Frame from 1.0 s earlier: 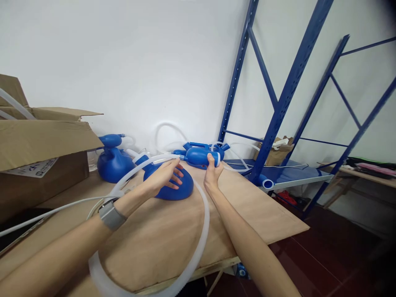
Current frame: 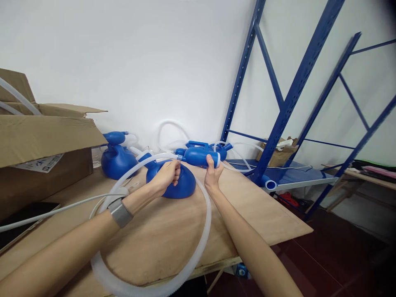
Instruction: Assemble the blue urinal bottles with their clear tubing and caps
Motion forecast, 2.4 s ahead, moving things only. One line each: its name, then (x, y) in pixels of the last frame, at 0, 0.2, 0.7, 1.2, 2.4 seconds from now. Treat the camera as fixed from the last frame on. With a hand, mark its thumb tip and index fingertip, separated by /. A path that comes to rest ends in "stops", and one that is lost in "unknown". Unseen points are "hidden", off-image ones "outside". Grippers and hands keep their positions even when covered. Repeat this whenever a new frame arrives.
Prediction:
long clear tube: (183, 276) (182, 276) (181, 277) (175, 274) (174, 274)

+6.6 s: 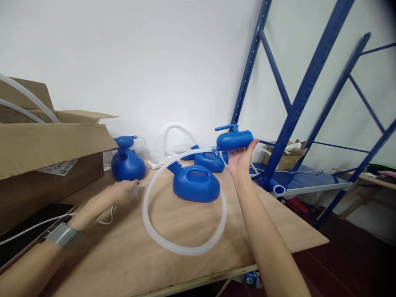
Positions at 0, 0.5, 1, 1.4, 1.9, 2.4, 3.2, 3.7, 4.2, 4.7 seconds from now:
blue receiver cup with handle: (235, 139) (179, 153) (166, 187) (163, 194) (165, 195) (168, 190) (172, 193) (168, 184) (172, 183) (173, 185)
long clear tube: (186, 251) (175, 257) (181, 270) (182, 278) (181, 280) (181, 282) (184, 283) (190, 277) (192, 284) (189, 284)
small translucent cap: (139, 189) (140, 170) (150, 178) (154, 198) (155, 197) (153, 190) (161, 192) (156, 185) stops
left hand: (140, 190)/(136, 185) (145, 165)/(137, 165) (150, 176)/(156, 169) (161, 185)/(162, 186) (163, 184)/(161, 185) (151, 190)/(153, 193) (167, 195)/(163, 187) (162, 191)/(160, 178) stops
right hand: (259, 137)/(242, 136) (168, 155)/(173, 142) (155, 197)/(157, 177) (150, 206)/(159, 184) (155, 204)/(157, 184) (159, 198)/(160, 181) (165, 205)/(170, 187) (162, 194)/(164, 170) (177, 191)/(178, 169) (177, 195)/(180, 170)

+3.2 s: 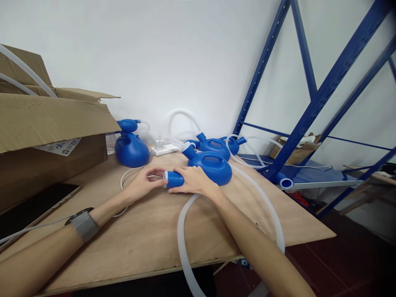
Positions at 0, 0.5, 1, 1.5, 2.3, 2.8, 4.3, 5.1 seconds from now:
blue receiver cup with handle: (176, 179) (173, 170) (177, 169) (177, 172) (186, 162) (174, 166) (171, 170) (175, 173)
long clear tube: (186, 264) (193, 260) (194, 266) (191, 266) (182, 261) (171, 267) (219, 270) (236, 279)
small translucent cap: (165, 178) (160, 171) (161, 169) (161, 171) (156, 172) (151, 172) (154, 169) (160, 175)
left hand: (171, 181)/(167, 173) (166, 177)/(165, 163) (166, 179)/(167, 161) (165, 178)/(165, 163) (164, 167)/(166, 157) (165, 172)/(162, 157) (145, 157)/(156, 151) (163, 161)/(167, 167)
right hand: (168, 191)/(174, 174) (166, 180)/(168, 156) (182, 178)/(182, 156) (181, 181)/(185, 157) (191, 157)/(181, 166) (181, 159)/(169, 176) (171, 182)/(173, 158) (176, 182)/(173, 164)

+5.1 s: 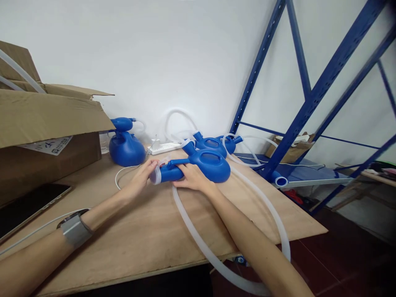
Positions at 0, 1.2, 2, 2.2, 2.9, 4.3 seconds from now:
blue receiver cup with handle: (171, 172) (169, 179) (167, 179) stops
small translucent cap: (155, 175) (155, 186) (158, 190) stops
left hand: (158, 160)/(163, 167) (167, 168)/(160, 178) (165, 169)/(162, 176) (164, 171)/(163, 176) (163, 173)/(161, 178) (163, 171)/(160, 176)
right hand: (172, 182)/(170, 163) (166, 190)/(166, 166) (163, 172)/(166, 177) (163, 172)/(166, 177) (165, 171)/(169, 180) (164, 171)/(169, 180)

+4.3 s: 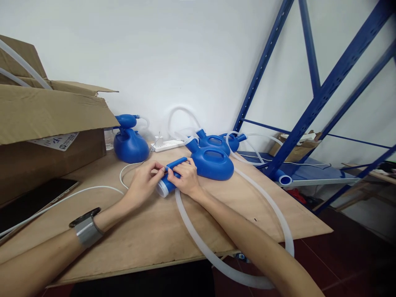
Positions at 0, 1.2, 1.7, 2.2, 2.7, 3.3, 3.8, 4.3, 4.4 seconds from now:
blue urinal bottle: (212, 163) (212, 163) (212, 163) (212, 163) (212, 163) (210, 162) (222, 157) (226, 162) (225, 162)
blue receiver cup with handle: (171, 178) (158, 159) (159, 157) (206, 116) (226, 134) hidden hidden hidden hidden
long clear tube: (238, 276) (232, 272) (208, 262) (216, 222) (234, 193) (211, 208) (236, 174) (249, 180) (254, 197)
small translucent cap: (162, 189) (138, 162) (141, 161) (194, 111) hidden hidden hidden hidden hidden
left hand: (167, 168)/(164, 172) (143, 151)/(142, 152) (150, 154)/(141, 151) (159, 163)/(145, 153) (165, 174)/(156, 156) (167, 178)/(161, 158) (168, 182)/(166, 161) (169, 189)/(173, 171) (166, 186)/(168, 170)
right hand: (167, 168)/(172, 177) (181, 157)/(178, 156) (184, 150)/(180, 150) (224, 122)/(224, 122) (226, 140)/(229, 138) (214, 154)/(214, 152) (233, 150)/(237, 150) (232, 154)/(238, 150) (233, 153)/(238, 148)

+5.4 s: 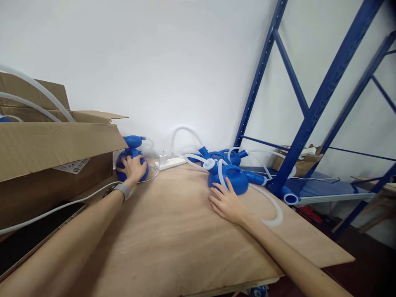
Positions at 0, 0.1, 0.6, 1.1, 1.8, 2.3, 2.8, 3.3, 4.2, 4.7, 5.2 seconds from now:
blue urinal bottle: (131, 166) (131, 165) (146, 153) (165, 180) (160, 177) (156, 193) (142, 181) (135, 184) (151, 210) stops
blue receiver cup with coiled tubing: (133, 141) (137, 138) (152, 124) (168, 143) (155, 142) (159, 155) (136, 146) (129, 144) (170, 170) (170, 169) (160, 164)
left hand: (145, 160)/(144, 158) (146, 160)/(146, 160) (155, 158)/(156, 157) (164, 181)/(163, 177) (154, 175)/(151, 169) (151, 183)/(150, 167) (135, 164)/(133, 159) (125, 162)/(123, 164) (160, 173)/(155, 174) (167, 153)/(168, 160) unknown
right hand: (212, 203)/(207, 201) (209, 201)/(205, 202) (178, 201)/(177, 185) (194, 179)/(205, 168) (217, 168)/(210, 171) (207, 170)/(202, 173) (216, 168)/(207, 170) (220, 166)/(212, 170) (199, 171)/(195, 164) (190, 168)/(182, 170) (181, 178)/(181, 178)

